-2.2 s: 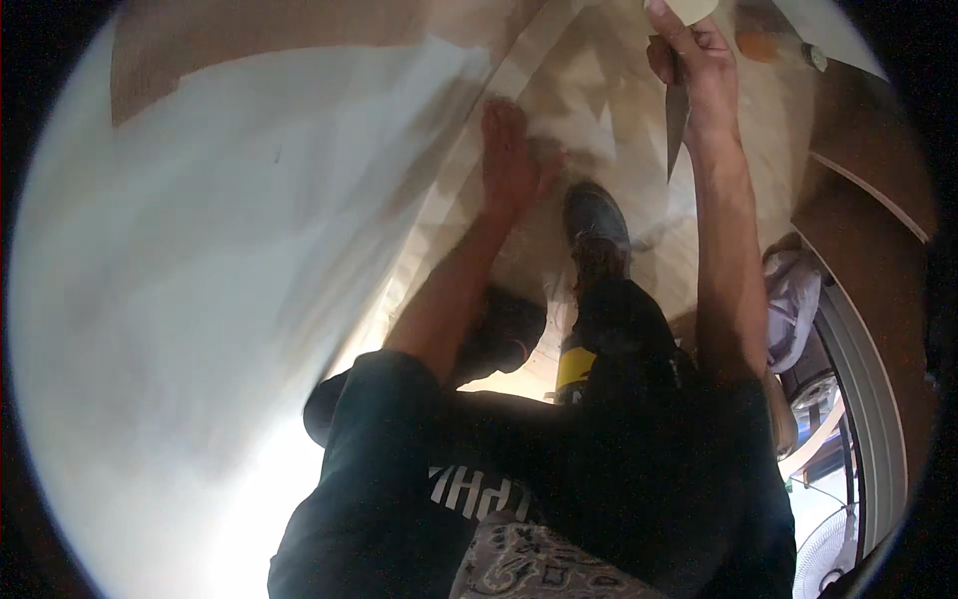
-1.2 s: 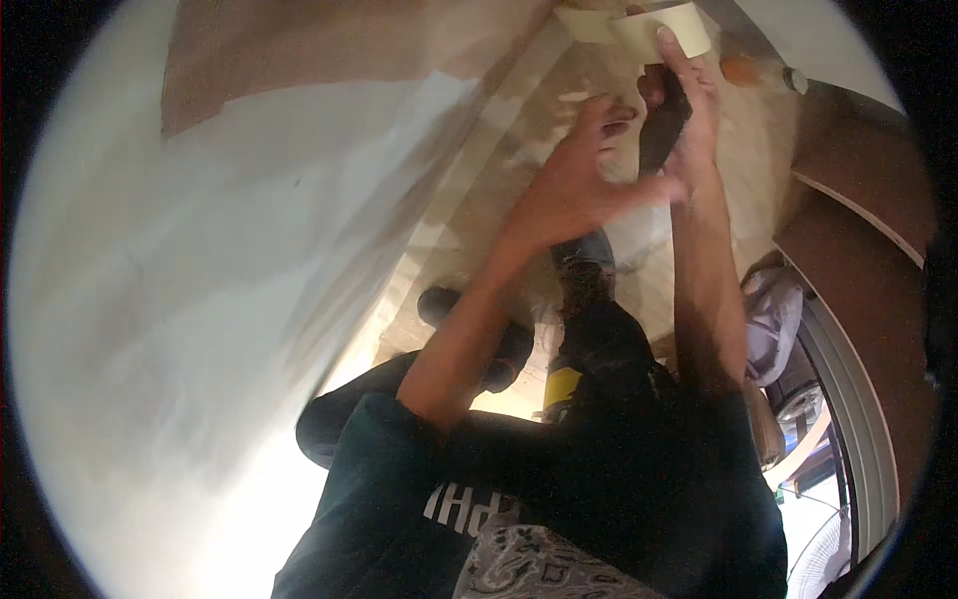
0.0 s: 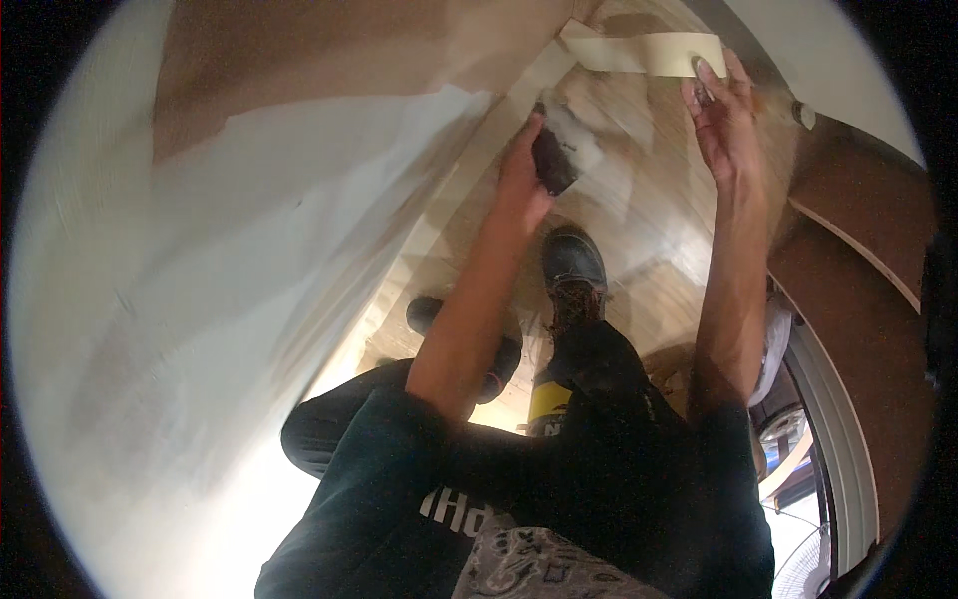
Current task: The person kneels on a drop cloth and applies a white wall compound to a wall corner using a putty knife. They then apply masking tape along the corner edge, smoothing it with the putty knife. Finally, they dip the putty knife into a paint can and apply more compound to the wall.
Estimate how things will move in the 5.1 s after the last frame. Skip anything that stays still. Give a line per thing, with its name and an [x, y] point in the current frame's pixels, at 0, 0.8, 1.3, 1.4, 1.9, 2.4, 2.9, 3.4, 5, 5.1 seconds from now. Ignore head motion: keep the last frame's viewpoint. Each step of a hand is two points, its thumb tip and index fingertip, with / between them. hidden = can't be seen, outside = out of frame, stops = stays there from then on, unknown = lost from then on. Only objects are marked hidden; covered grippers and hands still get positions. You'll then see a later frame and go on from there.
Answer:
roll of beige masking tape: [689, 55] [732, 33] [652, 89] [607, 125] [592, 254] [657, 216] [826, 373] [362, 537] [417, 557] [423, 549]
flat metal putty knife: [560, 150] [599, 68] [587, 75] [621, 68] [593, 62] [448, 261] [337, 432] [362, 557] [420, 583] [421, 576]
left hand: [543, 121]/[552, 113] [579, 60]/[551, 57] [568, 56]/[547, 53] [572, 54]/[552, 51] [556, 51]/[547, 53] [432, 212]/[448, 220] [325, 372]/[347, 380] [321, 515]/[370, 528] [412, 569]/[421, 551] [412, 562]/[419, 545]
right hand: [699, 67]/[715, 51] [737, 43]/[735, 30] [698, 78]/[684, 55] [642, 120]/[636, 94] [623, 228]/[605, 219] [691, 220]/[686, 204] [807, 407]/[819, 391] [419, 548]/[419, 555] [456, 585]/[449, 534] outside/[468, 588]

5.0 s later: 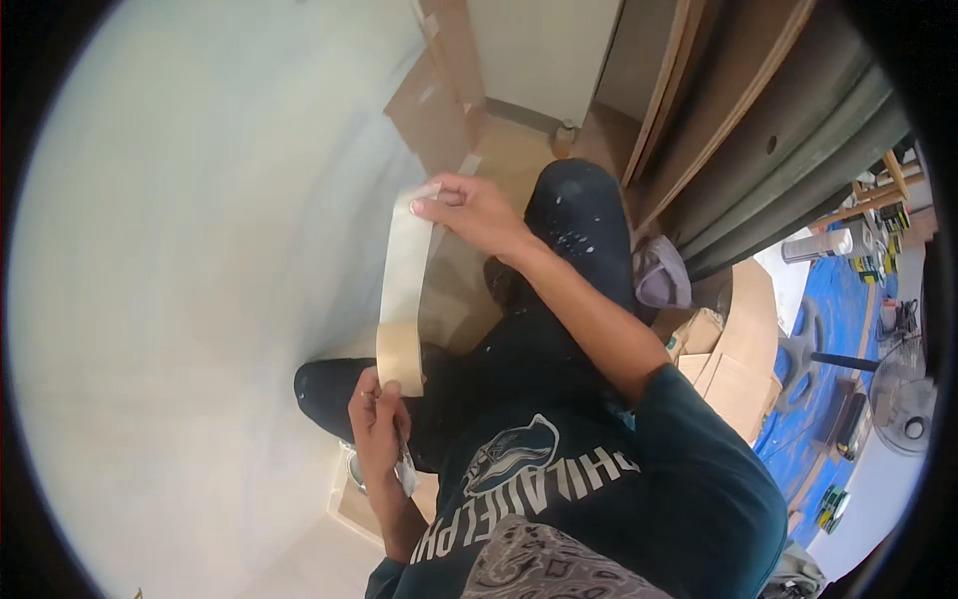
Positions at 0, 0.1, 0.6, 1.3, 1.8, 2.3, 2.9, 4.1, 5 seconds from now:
roll of beige masking tape: [400, 359] [405, 347] [428, 333] [460, 316] [453, 306] [469, 250] [452, 209] [455, 211] [461, 198]
flat metal putty knife: [404, 461] [406, 455] [423, 441] [446, 423] [427, 437] [452, 324] [453, 250] [463, 251] [472, 238]
left hand: [394, 378]/[404, 372] [394, 372]/[403, 367] [425, 358]/[426, 358] [468, 351]/[469, 330] [460, 339]/[466, 311] [466, 255]/[466, 258] [455, 207]/[447, 216] [453, 214]/[450, 204] [459, 200]/[455, 192]
right hand: [419, 208]/[417, 197] [424, 188]/[422, 180] [457, 153]/[461, 147] [467, 129]/[466, 127] [476, 106]/[480, 104] [502, 153]/[509, 153] [498, 149]/[505, 149] [489, 152]/[494, 148] [490, 145]/[495, 145]

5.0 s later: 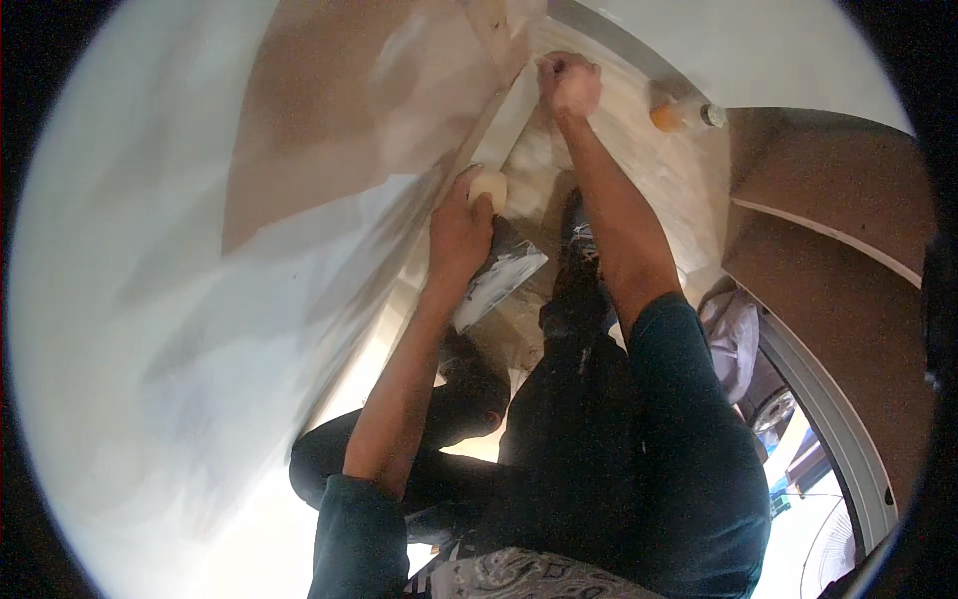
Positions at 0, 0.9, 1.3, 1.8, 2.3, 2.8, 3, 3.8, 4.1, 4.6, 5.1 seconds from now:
right hand: [542, 61]/[549, 60] [533, 66]/[548, 61] [535, 65]/[547, 66] [539, 62]/[550, 65] [536, 64]/[549, 64] [538, 64]/[551, 65] [541, 62]/[562, 58] [527, 87]/[531, 62] [513, 99]/[530, 59] stops

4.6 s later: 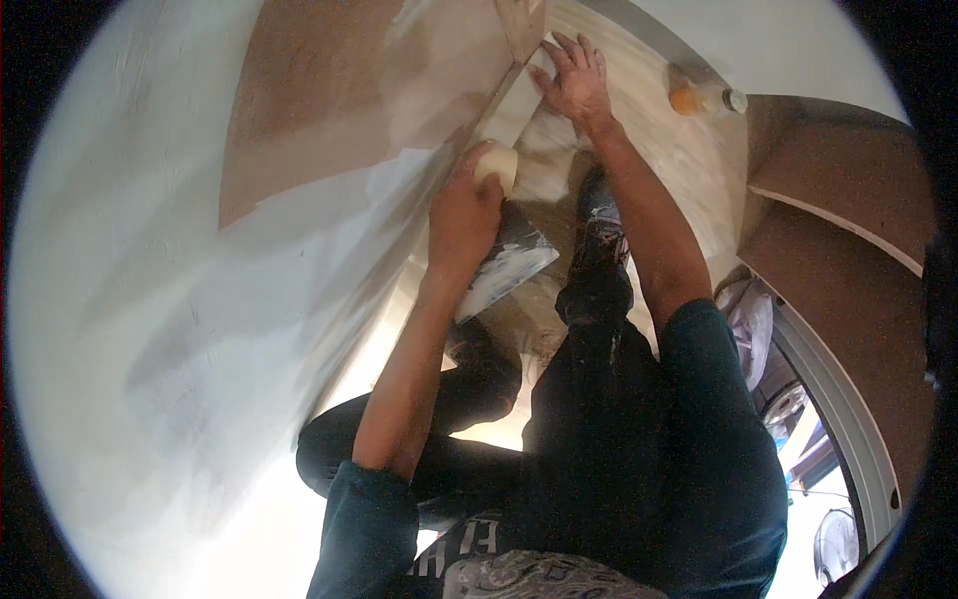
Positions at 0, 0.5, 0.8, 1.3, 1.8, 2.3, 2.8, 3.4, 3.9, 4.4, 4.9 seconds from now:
roll of beige masking tape: [495, 166] [498, 159] [498, 164] [496, 164] [500, 171] [507, 176] [529, 165] [507, 167] [505, 164] [506, 168] [516, 175]
flat metal putty knife: [509, 262] [511, 253] [512, 253] [509, 253] [515, 251] [519, 260] [538, 275] [521, 265] [519, 263] [520, 266] [530, 259]
left hand: [494, 177]/[487, 147] [496, 170]/[488, 137] [496, 174]/[488, 142] [495, 175]/[488, 145] [502, 177]/[491, 149] [502, 182]/[494, 152] [527, 172]/[517, 137] [507, 175]/[498, 142] [505, 173]/[497, 140] [505, 177]/[497, 144] [516, 181]/[506, 154]
right hand: [528, 74]/[546, 40] [524, 76]/[543, 40] [526, 78]/[543, 40] [524, 78]/[543, 40] [526, 99]/[525, 65] [557, 76]/[552, 49] [527, 78]/[540, 50] [524, 79]/[544, 43] [521, 78]/[544, 43] [518, 80]/[544, 43] [535, 126]/[521, 89]

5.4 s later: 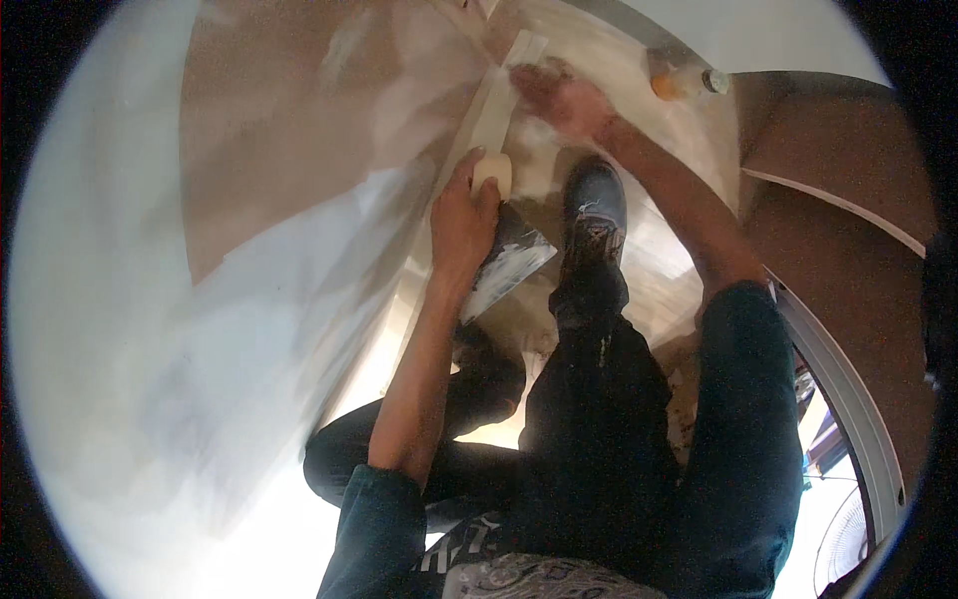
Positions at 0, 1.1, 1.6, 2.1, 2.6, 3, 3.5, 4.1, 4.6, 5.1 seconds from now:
roll of beige masking tape: [491, 174] [491, 172] [493, 169] [487, 174] [480, 163] [476, 167] [477, 163] [483, 163] [470, 136] [469, 179]
flat metal putty knife: [510, 259] [509, 262] [511, 257] [504, 261] [499, 260] [493, 260] [497, 252] [497, 241] [509, 195] [616, 54]
left hand: [491, 182]/[479, 153] [488, 180]/[476, 149] [488, 179]/[474, 147] [487, 182]/[474, 151] [480, 172]/[466, 142] [478, 174]/[466, 142] [478, 168]/[465, 138] [481, 168]/[468, 145] [475, 142]/[465, 129] [472, 180]/[457, 178]
right hand: [534, 102]/[520, 73] [529, 79]/[514, 50] [531, 45]/[513, 25] [516, 79]/[505, 61] [526, 74]/[522, 54] [513, 74]/[523, 49] [511, 70]/[521, 46] [539, 159]/[536, 139] [520, 243]/[523, 199] [640, 54]/[629, 48]

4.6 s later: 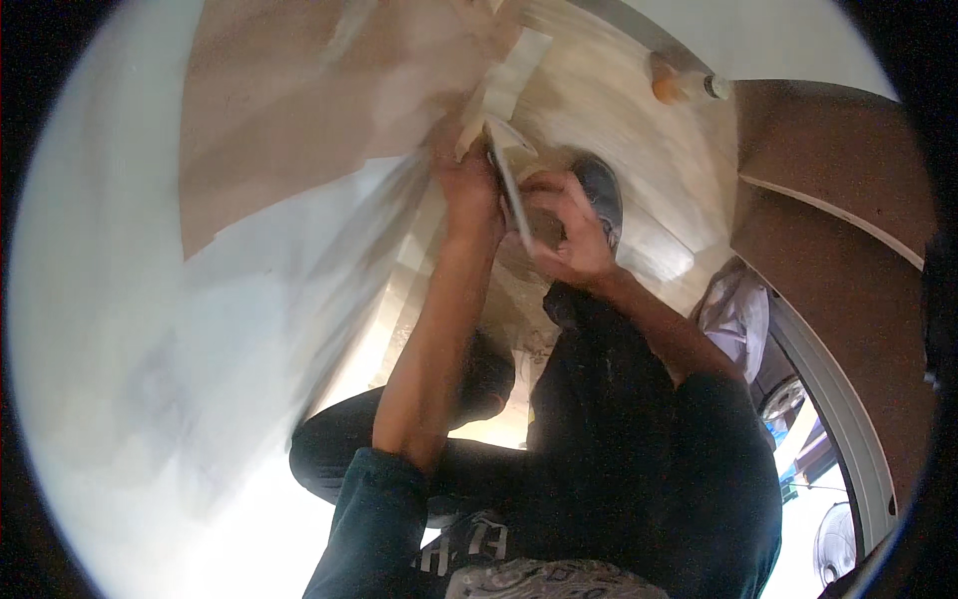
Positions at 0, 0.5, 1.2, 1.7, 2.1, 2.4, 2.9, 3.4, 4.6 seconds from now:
roll of beige masking tape: [472, 132] [469, 175] [474, 169] [518, 165] [560, 179] [558, 241] [478, 227] [504, 204] [499, 227]
flat metal putty knife: [509, 192] [618, 57] [508, 68] [508, 63] [507, 60] [578, 82] [620, 99] stops
left hand: [476, 138]/[467, 125] [472, 176]/[457, 174] [483, 164]/[465, 168] [541, 170]/[516, 164] [611, 203]/[595, 192] [556, 251]/[539, 232] [467, 221]/[463, 219] [502, 200]/[493, 191] [509, 265]/[482, 216]
right hand: [519, 240]/[524, 197] [644, 58]/[633, 51] [517, 62]/[522, 47] [517, 68]/[521, 55] [519, 68]/[518, 59] [567, 67]/[581, 46] [519, 93]/[520, 56] [576, 97]/[579, 103] [532, 114]/[512, 150]

